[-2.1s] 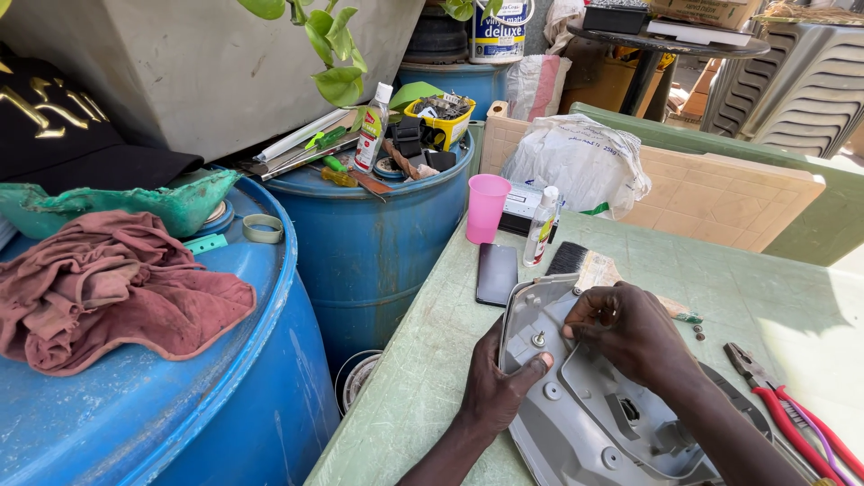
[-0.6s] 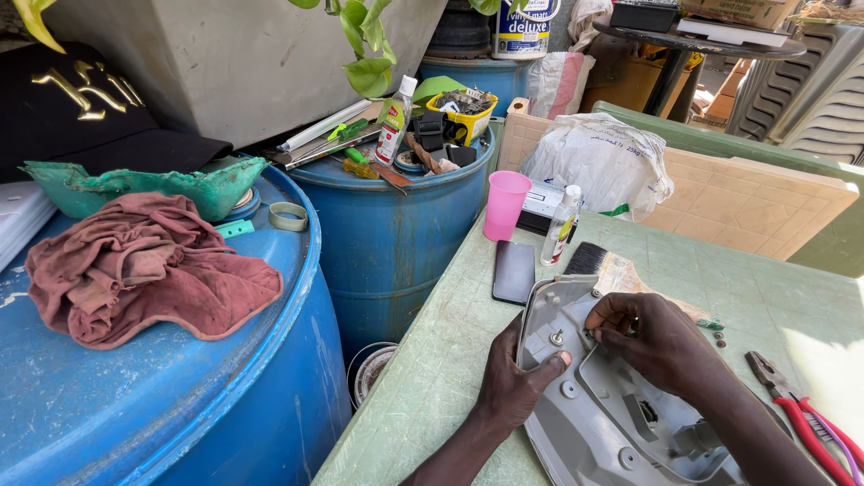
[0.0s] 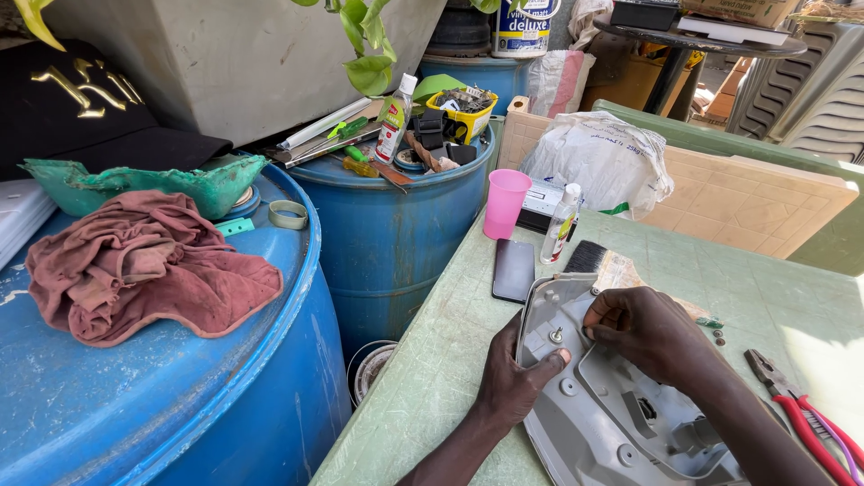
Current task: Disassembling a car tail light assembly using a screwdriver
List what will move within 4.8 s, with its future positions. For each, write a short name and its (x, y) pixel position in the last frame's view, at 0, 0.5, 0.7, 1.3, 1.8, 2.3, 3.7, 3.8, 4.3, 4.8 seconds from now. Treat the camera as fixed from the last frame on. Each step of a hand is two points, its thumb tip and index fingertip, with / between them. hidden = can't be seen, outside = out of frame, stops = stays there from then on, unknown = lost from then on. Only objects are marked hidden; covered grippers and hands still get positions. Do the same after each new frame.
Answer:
small metal screw: (721, 342) (721, 342) (721, 342) (721, 342) (721, 342) (721, 342) (721, 342) (721, 342) (753, 334) (827, 339)
left hand: (564, 352)/(560, 317) (563, 352)/(559, 324) (563, 353)/(558, 317) (563, 353)/(561, 320) (561, 352)/(555, 319) (561, 353)/(555, 315) (560, 349)/(548, 324) (560, 349)/(548, 321) (559, 346)/(549, 324) (556, 346)/(542, 321)
right hand: (589, 330)/(593, 341) (594, 331)/(594, 336) (592, 326)/(599, 339) (579, 320)/(613, 334) (593, 328)/(601, 340) (590, 334)/(591, 341) (741, 331)/(738, 328) (731, 343)/(731, 334) (754, 339)/(751, 336) (838, 341)/(807, 331)

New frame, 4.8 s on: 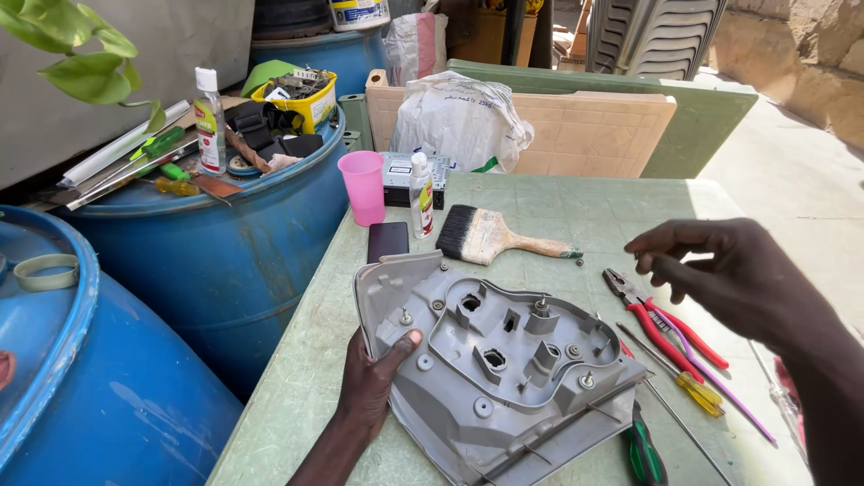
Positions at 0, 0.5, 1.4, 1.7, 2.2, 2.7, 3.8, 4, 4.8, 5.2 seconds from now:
gray car tail light assembly: (494, 359) (488, 359) (484, 359) (485, 358) (484, 359) (484, 358) (490, 355) (494, 356) (485, 356) (427, 345)
small metal screw: (639, 261) (630, 347) (631, 351) (634, 349) (635, 351) (641, 352) (648, 346) (643, 347) (654, 336) (654, 336)
left hand: (416, 334)/(406, 310) (420, 342)/(404, 312) (418, 342)/(399, 308) (418, 342)/(400, 308) (419, 341)/(402, 310) (419, 339)/(400, 310) (419, 339)/(403, 308) (417, 338)/(403, 310) (384, 319)/(382, 303) (327, 310)/(325, 294)
right hand: (648, 259)/(626, 256) (634, 351)/(616, 350) (619, 353)/(614, 349) (622, 352)/(611, 347) (616, 356)/(609, 347) (614, 357)/(610, 351) (618, 355)/(612, 357) (619, 355)/(619, 361) (645, 330)/(642, 330) (666, 348)/(682, 322)

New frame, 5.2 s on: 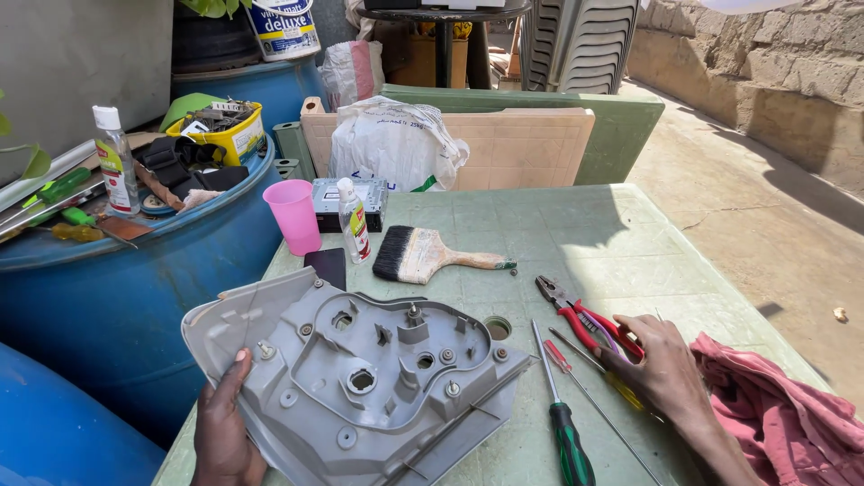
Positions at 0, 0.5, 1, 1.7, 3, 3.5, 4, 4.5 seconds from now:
gray car tail light assembly: (359, 377) (298, 356) (338, 371) (401, 389) (399, 409) stops
red-handled pliers: (578, 317) (589, 316) (608, 314) (624, 324) hidden hidden hidden hidden
thin purple stick: (607, 340) (612, 335) (632, 342) (631, 334) hidden hidden hidden hidden
small metal screw: (513, 271) (513, 271) (513, 271) (513, 271) (308, 419) (326, 411) (321, 413) (329, 410)
left hand: (242, 354)/(243, 335) (177, 349)/(179, 325) (220, 353)/(224, 338) (282, 356)/(290, 344) (300, 367)/(311, 350) stops
right hand: (596, 351)/(611, 324) (604, 344)/(616, 340) (617, 339)/(635, 348) (524, 279)/(524, 270) (296, 416)/(307, 425) (325, 418)/(322, 419) (311, 432)/(306, 411) (321, 411)/(342, 414)

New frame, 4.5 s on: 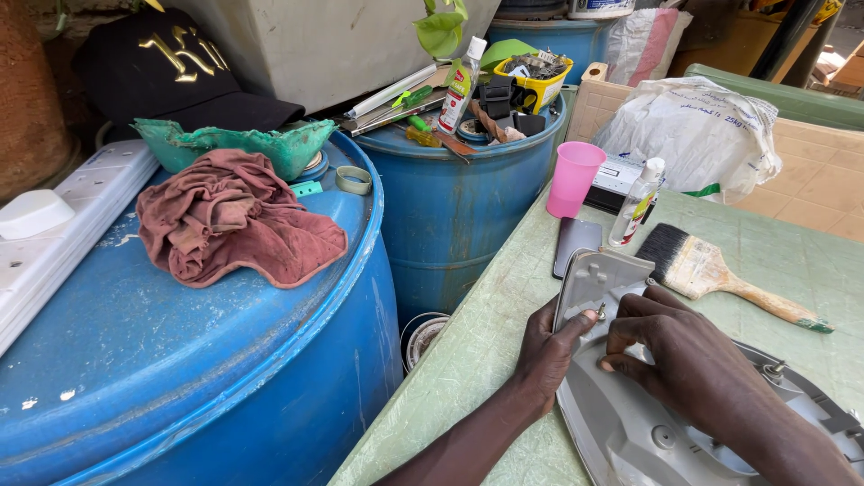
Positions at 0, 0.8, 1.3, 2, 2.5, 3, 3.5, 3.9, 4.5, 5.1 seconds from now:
gray car tail light assembly: (678, 394) (682, 399) (684, 400) (681, 400) (683, 402) (683, 400) (684, 400) (683, 401) (639, 376) (604, 366)
small metal screw: (603, 362) (605, 362) (608, 365) (604, 367) (607, 367) (609, 370) (608, 367) (608, 368) (557, 355) (557, 355)
left hand: (594, 313)/(599, 302) (594, 314)/(598, 304) (595, 314)/(601, 303) (594, 314)/(600, 305) (595, 313)/(600, 306) (595, 315)/(601, 303) (596, 316)/(601, 304) (595, 314)/(599, 308) (546, 277)/(552, 290) (518, 308)/(516, 306)
right hand: (598, 359)/(613, 372) (598, 362)/(602, 362) (596, 360)/(613, 372) (600, 355)/(612, 378) (597, 359)/(617, 371) (607, 363)/(611, 375) (602, 358)/(615, 373) (608, 358)/(617, 372) (651, 380)/(631, 336) (631, 431)/(620, 353)

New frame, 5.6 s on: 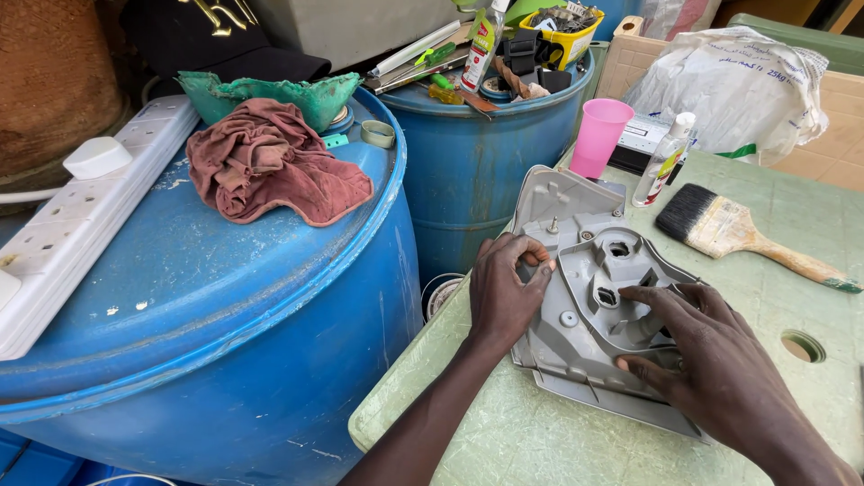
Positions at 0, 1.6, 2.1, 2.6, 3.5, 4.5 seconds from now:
gray car tail light assembly: (605, 302) (632, 324) (649, 314) (626, 320) stops
small metal screw: (549, 265) (612, 247) hidden hidden hidden hidden
left hand: (549, 267)/(543, 266) (604, 248)/(614, 232) (676, 275)/(693, 243) (733, 313)/(783, 303) (745, 332)/(806, 290) (741, 330)/(804, 294)
right hand: (619, 366)/(623, 295) outside unknown

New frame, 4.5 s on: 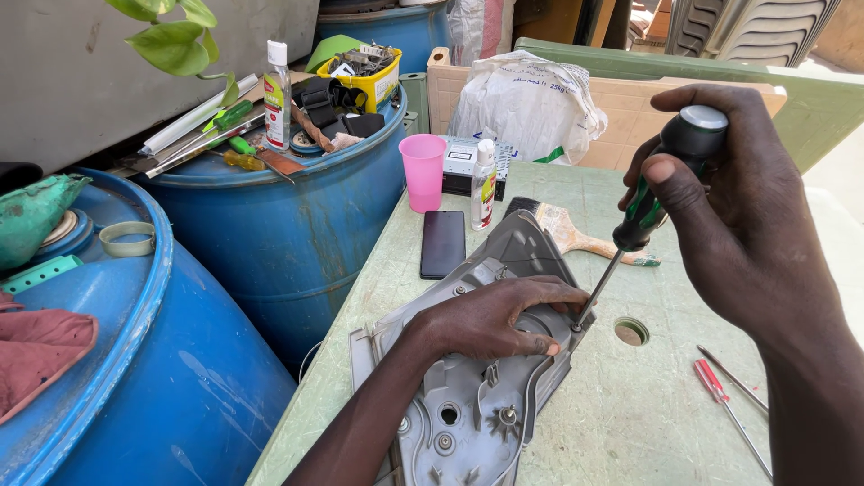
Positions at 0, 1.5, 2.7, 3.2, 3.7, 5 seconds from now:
gray car tail light assembly: (466, 370) (576, 319) (577, 329) (572, 325) stops
green and black screwdriver: (641, 219) (803, 223) (812, 227) (857, 247) (835, 243) (836, 249)
left hand: (556, 351)/(594, 301) (512, 285)/(495, 247) (735, 319)/(735, 331) (733, 338)/(739, 331) (730, 338)/(736, 332) (730, 346)/(738, 337)
right hand: (653, 160)/(659, 108) (814, 151)/(836, 140) (785, 206)/(853, 136) (841, 207)/outside (813, 193)/outside (844, 189)/outside

